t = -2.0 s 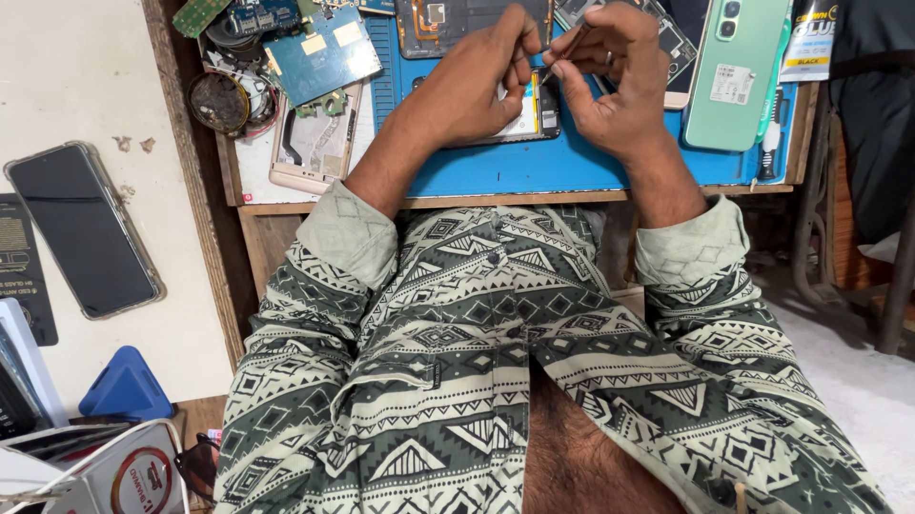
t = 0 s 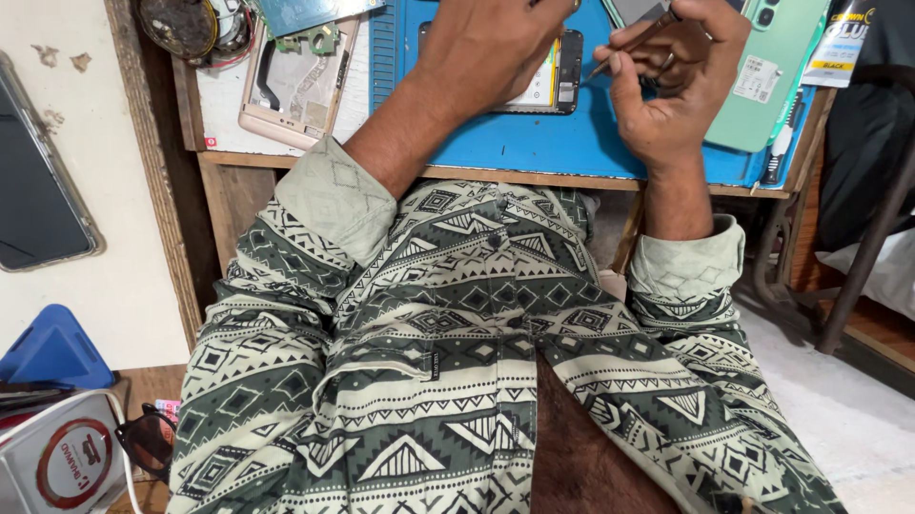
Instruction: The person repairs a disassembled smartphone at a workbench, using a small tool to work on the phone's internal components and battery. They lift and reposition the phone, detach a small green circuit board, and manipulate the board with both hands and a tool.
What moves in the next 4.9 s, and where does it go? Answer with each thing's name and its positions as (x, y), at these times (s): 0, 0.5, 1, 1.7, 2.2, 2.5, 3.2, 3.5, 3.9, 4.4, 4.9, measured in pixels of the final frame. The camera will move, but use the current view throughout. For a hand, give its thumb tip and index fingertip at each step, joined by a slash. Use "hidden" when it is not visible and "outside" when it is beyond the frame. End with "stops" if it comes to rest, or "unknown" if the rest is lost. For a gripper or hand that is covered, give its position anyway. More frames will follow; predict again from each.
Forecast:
thin metal precision screwdriver: (629, 46) (624, 46) (618, 68) (572, 58) (569, 47) (578, 41) (574, 41) (580, 44) (572, 38) (566, 43) (568, 25)
left hand: (549, 26)/(565, 3) (559, 41)/(551, 18) (554, 50)/(544, 37) (536, 42)/(526, 26) (541, 95)/(541, 45) (544, 85)/(539, 37) (547, 69)/(539, 32) (544, 65)/(537, 38) (541, 61)/(535, 39) (542, 60)/(527, 41) (538, 59)/(526, 33)
right hand: (620, 51)/(682, 12) (614, 56)/(668, 12) (581, 77)/(631, 29) (549, 65)/(592, 22) (549, 57)/(592, 15) (559, 52)/(588, 14) (555, 47)/(585, 9) (557, 44)/(584, 14) (560, 40)/(586, 3) (544, 51)/(581, 10) (549, 23)/outside

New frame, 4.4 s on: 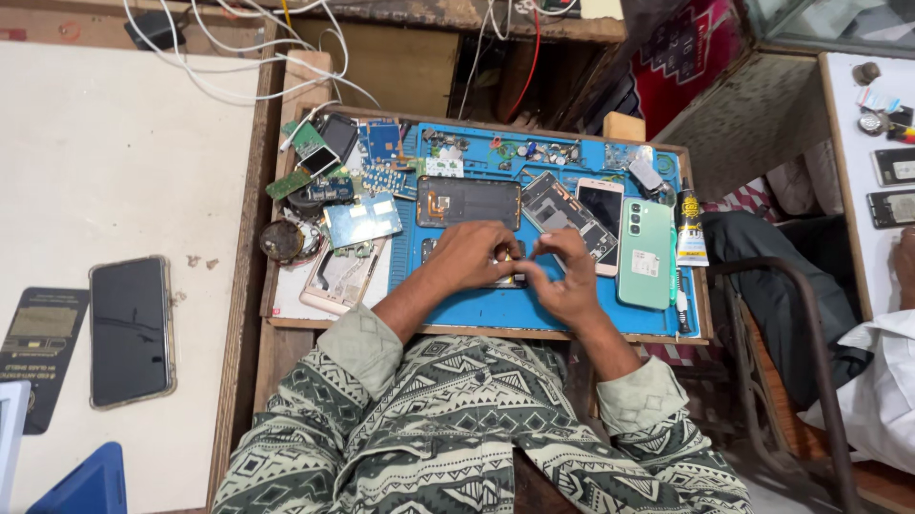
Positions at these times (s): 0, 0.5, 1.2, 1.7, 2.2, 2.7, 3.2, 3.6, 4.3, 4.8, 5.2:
thin metal precision screwdriver: (538, 256) (537, 244) (551, 243) (547, 227) (555, 232) (567, 224) (573, 216) (587, 209) (592, 212) (575, 219) (597, 209)
left hand: (522, 268)/(510, 257) (520, 268)/(508, 252) (527, 267)/(518, 248) (534, 251)/(528, 232) (535, 256)/(528, 245) (518, 227)/(520, 219) (528, 255)/(526, 248) (544, 247)/(538, 247) (495, 178)/(493, 171) (482, 166)/(483, 160) (534, 258)/(528, 258)
right hand: (523, 262)/(544, 235) (523, 244)/(546, 214) (537, 240)/(561, 214) (538, 238)/(561, 203) (550, 240)/(582, 214) (558, 235)/(592, 211) (564, 223)/(602, 197) (577, 215)/(614, 185) (586, 218)/(623, 192) (568, 225)/(602, 197) (589, 215)/(629, 188)

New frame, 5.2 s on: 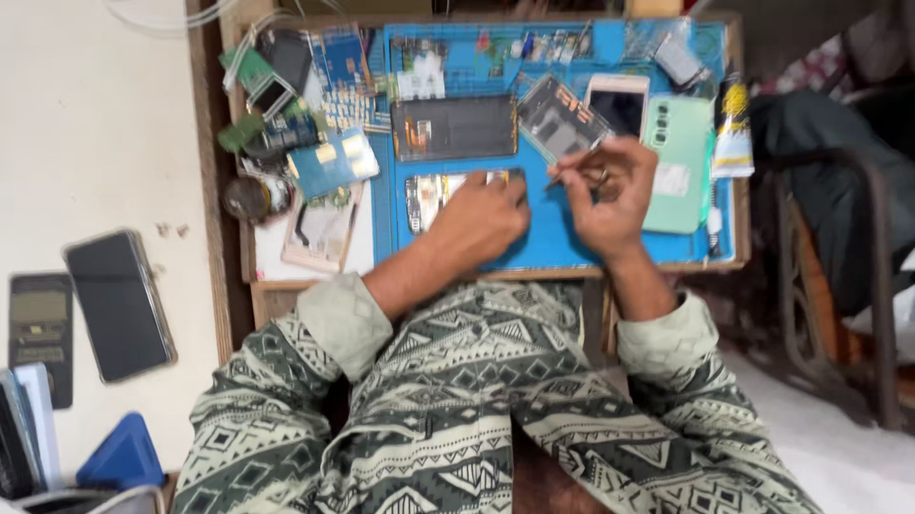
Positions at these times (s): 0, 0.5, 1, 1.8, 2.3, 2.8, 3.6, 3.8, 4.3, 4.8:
thin metal precision screwdriver: (573, 168) (568, 156) (573, 145) (567, 154) (559, 151) (531, 182) (517, 189) (523, 188) (514, 186) (516, 170)
left hand: (512, 222)/(507, 220) (527, 201)/(518, 195) (517, 218)/(510, 210) (442, 85)/(432, 80) unknown
right hand: (567, 173)/(607, 144) (565, 156)/(602, 119) (567, 147)/(603, 112) (566, 151)/(600, 126) (558, 147)/(591, 122) (528, 190)/(556, 162) (511, 206)/(530, 185) (510, 195)/(525, 181) (502, 194)/(509, 174) (503, 190)/(520, 163)

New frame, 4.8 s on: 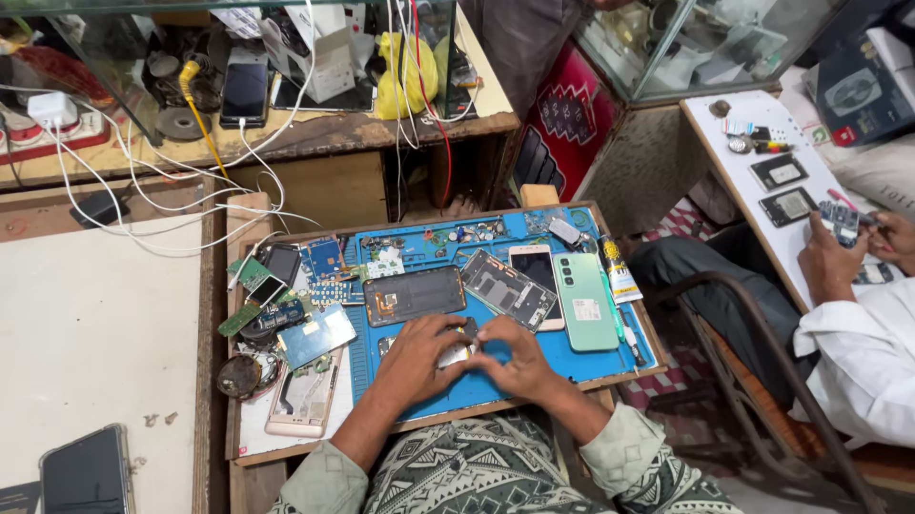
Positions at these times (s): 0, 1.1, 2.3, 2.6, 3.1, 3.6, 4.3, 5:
thin metal precision screwdriver: (479, 340) (474, 346) (479, 344) (484, 342) (502, 337) (497, 343) (494, 345) (490, 345)
left hand: (468, 368)/(468, 341) (467, 375)/(466, 345) (467, 373)/(467, 350) (472, 376)/(471, 359) (439, 333)/(441, 323) unknown
right hand: (470, 359)/(481, 334) (469, 366)/(472, 342) (480, 352)/(487, 326) (484, 351)/(499, 324) (502, 346)/(525, 322) (495, 352)/(512, 325) (496, 353)/(508, 326) (487, 354)/(495, 326)

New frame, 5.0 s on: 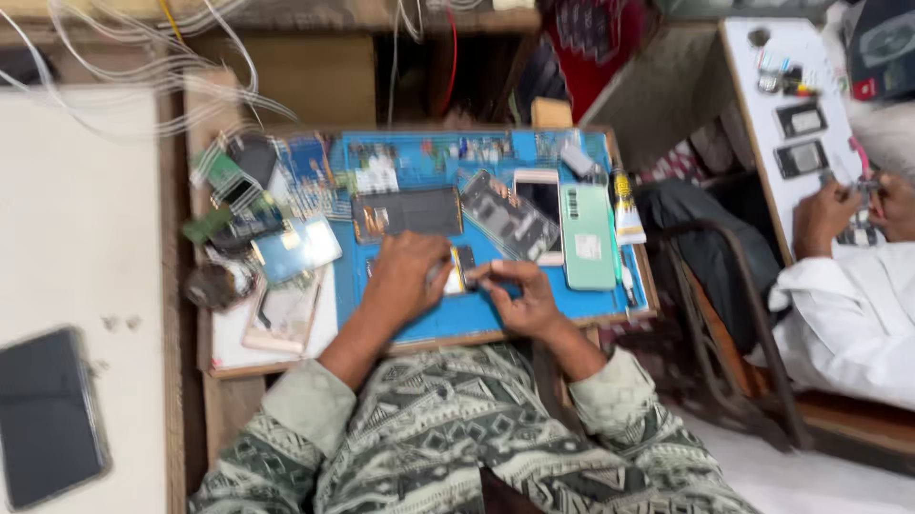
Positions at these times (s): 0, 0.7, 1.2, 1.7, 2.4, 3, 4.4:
thin metal precision screwdriver: (485, 276) (483, 275) (487, 265) (486, 272) (483, 271) (483, 275) (498, 254)
left hand: (450, 271)/(448, 254) (450, 271)/(449, 259) (459, 287)/(461, 266) (472, 301)/(467, 271) (466, 288)/(467, 274) (470, 300)/(463, 280) (476, 285)/(474, 273)
right hand: (480, 283)/(493, 258) (476, 280)/(489, 261) (472, 285)/(490, 255) (483, 279)/(492, 256) (480, 285)/(487, 264) (480, 281)/(488, 264) (489, 264)/(520, 233)

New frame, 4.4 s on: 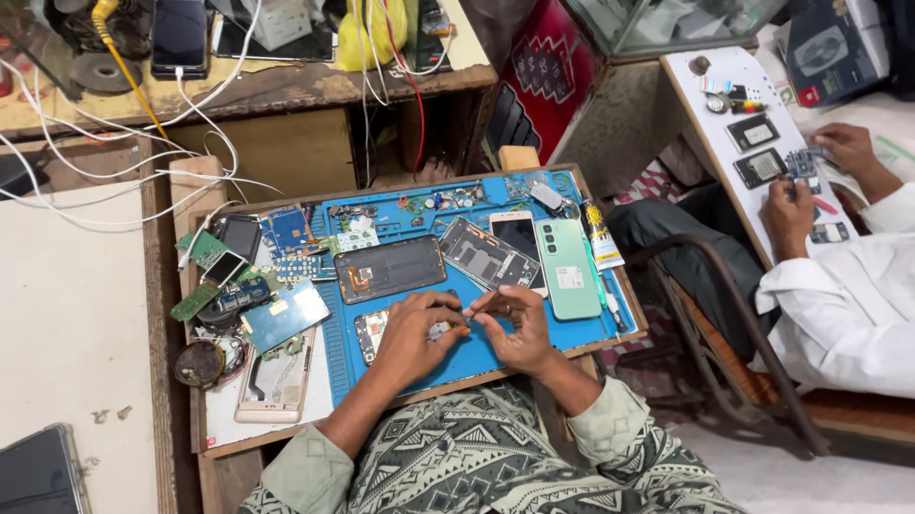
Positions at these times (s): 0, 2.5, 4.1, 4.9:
thin metal precision screwdriver: (482, 306) (508, 329) (477, 289) (456, 288)
left hand: (465, 336)/(463, 325) (461, 357)/(452, 352) (454, 342)/(443, 301) (462, 348)/(439, 283)
right hand: (475, 316)/(499, 284) (524, 313)/(545, 297) (483, 285)/(505, 259) (461, 276)/(480, 254)

